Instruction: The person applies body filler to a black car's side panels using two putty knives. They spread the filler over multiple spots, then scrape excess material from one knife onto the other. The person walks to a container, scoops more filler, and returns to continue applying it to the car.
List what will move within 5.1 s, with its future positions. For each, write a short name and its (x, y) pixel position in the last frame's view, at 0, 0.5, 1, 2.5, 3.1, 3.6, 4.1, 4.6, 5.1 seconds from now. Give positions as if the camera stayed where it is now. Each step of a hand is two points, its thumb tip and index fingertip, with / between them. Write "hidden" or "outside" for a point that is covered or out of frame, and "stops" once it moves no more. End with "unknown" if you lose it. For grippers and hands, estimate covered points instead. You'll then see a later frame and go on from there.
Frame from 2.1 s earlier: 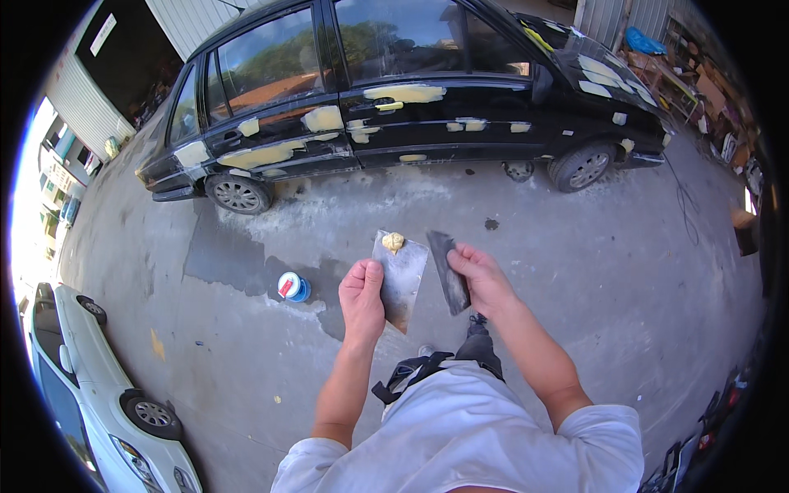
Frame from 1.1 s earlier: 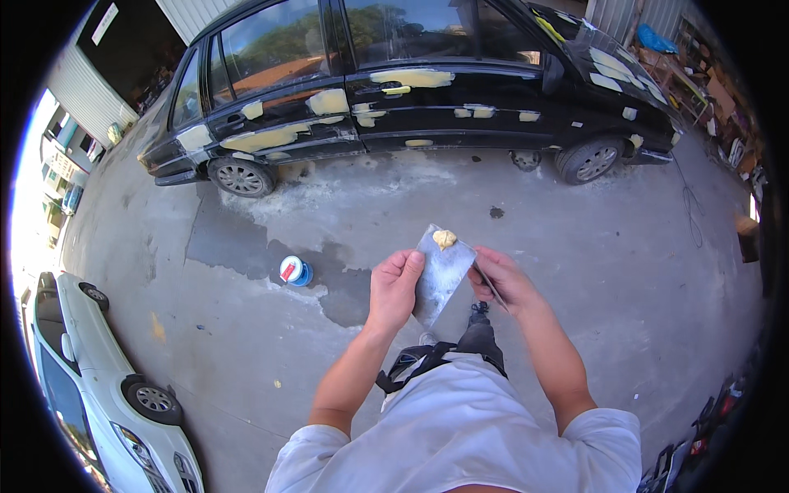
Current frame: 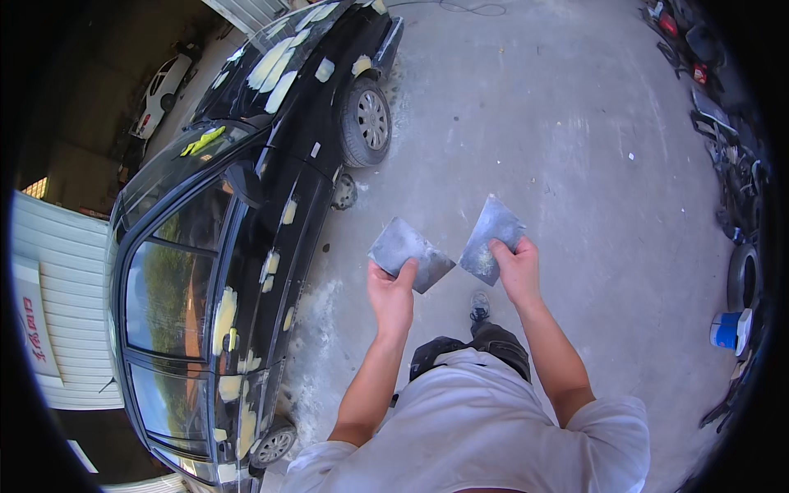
metal putty knife: (411, 254) (417, 160) (379, 91) (443, 79) (448, 65) (435, 55) (435, 54) (424, 49) (415, 57)
metal putty knife: (492, 239) (458, 156) (388, 71) (439, 59) (444, 41) (438, 31) (437, 35) (462, 55) (417, 47)
left hand: (413, 259)/(399, 244) (431, 165)/(424, 150) (389, 83)/(395, 78) (440, 55)/(437, 71) (430, 56)/(439, 64) (429, 49)/(426, 57) (427, 49)/(424, 57) (413, 44)/(418, 48) (418, 59)/(411, 58)
right hand: (490, 242)/(487, 240) (458, 146)/(455, 144) (387, 65)/(385, 67) (432, 54)/(431, 60) (436, 34)/(430, 40) (441, 27)/(435, 34) (440, 30)/(434, 39) (434, 49)/(433, 60) (434, 52)/(423, 49)

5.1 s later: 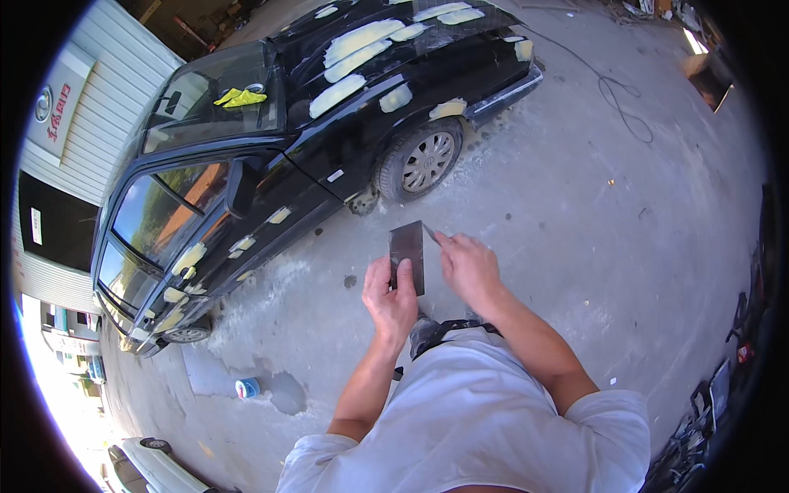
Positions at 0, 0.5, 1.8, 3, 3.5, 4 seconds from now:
metal putty knife: (407, 256) (396, 275) (389, 374) (407, 372) (417, 369) (416, 370)
metal putty knife: (432, 234) (433, 264) (521, 310) (525, 305) stops
left hand: (406, 264)/(401, 255) (392, 276)/(393, 272) (398, 339)/(400, 345) (409, 352)/(409, 358) stops
right hand: (444, 257)/(434, 244) (432, 258)/(428, 261) (523, 312)/(523, 311) (526, 309)/(527, 309) stops

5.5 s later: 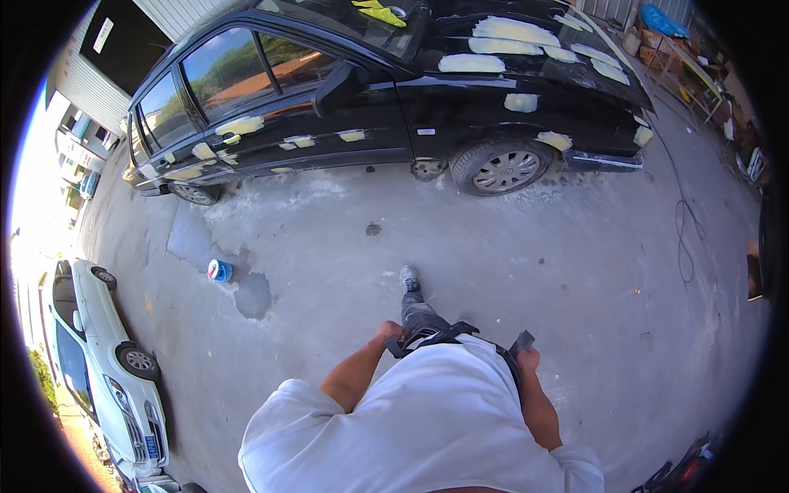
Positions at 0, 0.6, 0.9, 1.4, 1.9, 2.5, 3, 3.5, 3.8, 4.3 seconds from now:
metal putty knife: (394, 346) (393, 346) (399, 345) (391, 357) (363, 334) (351, 322) (354, 324) (318, 341) hidden hidden
metal putty knife: (521, 344) (520, 344) (518, 343) (509, 332) (481, 269) (444, 226) (366, 188) (281, 212) (248, 240) (226, 266)
left hand: (401, 334)/(399, 335) (400, 331)/(394, 335) (399, 329)/(397, 338) (395, 340)/(392, 347) (366, 308)/(368, 315) (347, 274)/(359, 282) (318, 301)/(329, 303) (311, 346)/(319, 348) (257, 367)/(265, 368) (235, 376)/(240, 376)
right hand: (519, 349)/(521, 350) (517, 349)/(518, 349) (516, 348)/(518, 348) (508, 338)/(512, 337) (482, 269)/(485, 272) (442, 224)/(448, 224) (365, 186)/(370, 186) (279, 211)/(284, 209) (247, 238)/(251, 237) (224, 266)/(228, 264)

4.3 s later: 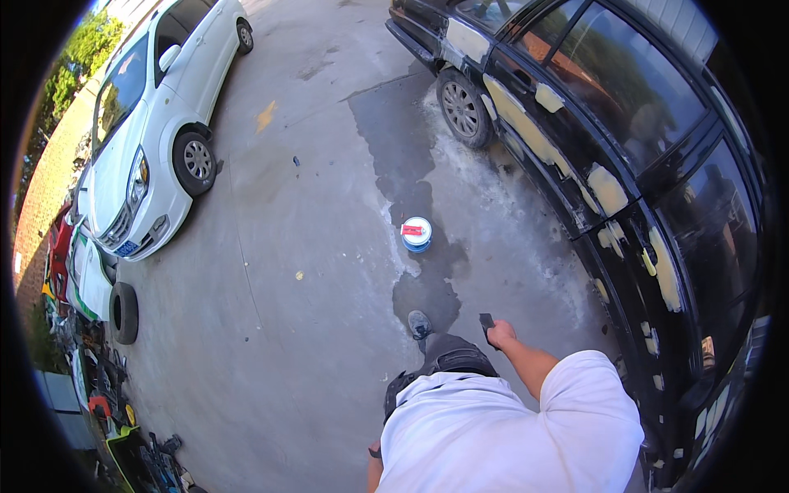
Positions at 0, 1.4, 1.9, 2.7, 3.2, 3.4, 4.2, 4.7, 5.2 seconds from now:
metal putty knife: hidden (302, 183) (358, 170) (410, 229) (413, 229) (409, 218) (373, 193) stops
metal putty knife: (488, 328) (325, 181) (385, 246) (425, 254) (422, 259) (422, 260) hidden hidden (418, 239)
round white can lid: (415, 230) (415, 230) (415, 230) (420, 236) (420, 237) (419, 233) (398, 203) stops
red hardener tube: (412, 230) (412, 230) (412, 230) (415, 237) (416, 238) (413, 235) (392, 205) stops
left hand: (376, 434)/(380, 437) (301, 185)/(303, 184) (354, 168)/(361, 164) (424, 227)/(428, 226) (425, 228)/(427, 226) (421, 222)/(421, 222) (389, 194)/(386, 196) stops
right hand: (491, 331)/(491, 326) (322, 187)/(324, 191) (385, 245)/(383, 249) (423, 256)/(428, 256) (419, 259)/(424, 261) (416, 258)/(421, 261) (421, 240)/(422, 240) stops

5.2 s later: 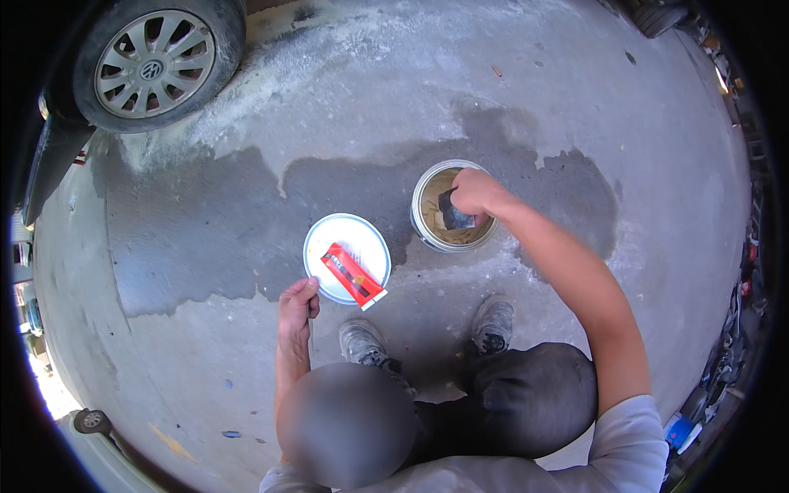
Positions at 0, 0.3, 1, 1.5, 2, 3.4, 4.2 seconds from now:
metal putty knife: (309, 328) (333, 285) (408, 236) (443, 214) (442, 222) (428, 254) (391, 272)
metal putty knife: (455, 210) (515, 173) (532, 184) (527, 197) (511, 190) (530, 210) (529, 185)
round white can lid: (346, 258) (383, 220) (455, 206) (493, 240) (493, 240) (462, 207) (425, 214)
red hardener tube: (353, 275) (373, 247) (442, 224) (464, 258) (464, 258) (456, 224) (464, 243)
left hand: (315, 277)/(318, 284) (344, 238)/(348, 241) (407, 198)/(402, 206) (427, 201)/(436, 189) (410, 218)/(422, 198) (417, 217)/(411, 213) (385, 237)/(392, 246)
right hand: (464, 198)/(463, 202) (531, 178)/(520, 165) (562, 202)/(554, 185) (559, 210)/(547, 193) (529, 212)/(520, 185) (530, 223)/(532, 212) (537, 199)/(541, 187)

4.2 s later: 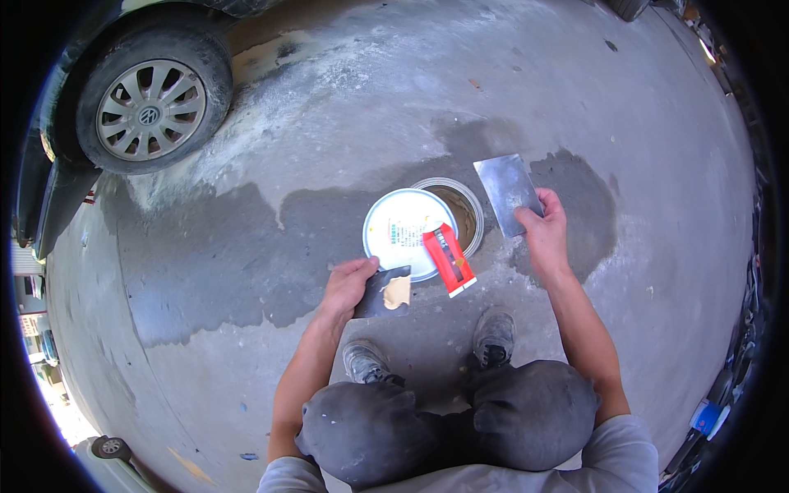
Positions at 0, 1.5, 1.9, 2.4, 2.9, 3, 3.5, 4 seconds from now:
metal putty knife: (383, 292) (336, 321) (347, 307) (407, 276) (400, 271) (392, 250) (394, 218) (391, 217)
metal putty knife: (508, 194) (433, 219) (483, 180) (515, 174) (510, 184) (502, 190) (471, 194) (460, 180)
round white can lid: (409, 234) (351, 260) (364, 248) (428, 223) (436, 226) (430, 261) stops
red hardener tube: (449, 259) (393, 274) (408, 265) (466, 247) (475, 249) (473, 257) stops
left hand: (374, 260)/(382, 268) (331, 292)/(342, 295) (340, 278)/(351, 282) (396, 244)/(398, 259) (391, 242)/(394, 253) (378, 237)/(384, 235) (369, 213)/(384, 195) (363, 224)/(371, 196)
right hand: (517, 206)/(521, 194) (446, 221)/(444, 216) (498, 186)/(489, 174) (530, 185)/(521, 165) (530, 202)/(522, 179) (531, 208)/(523, 187) (508, 217)/(492, 197) (487, 219)/(468, 187)

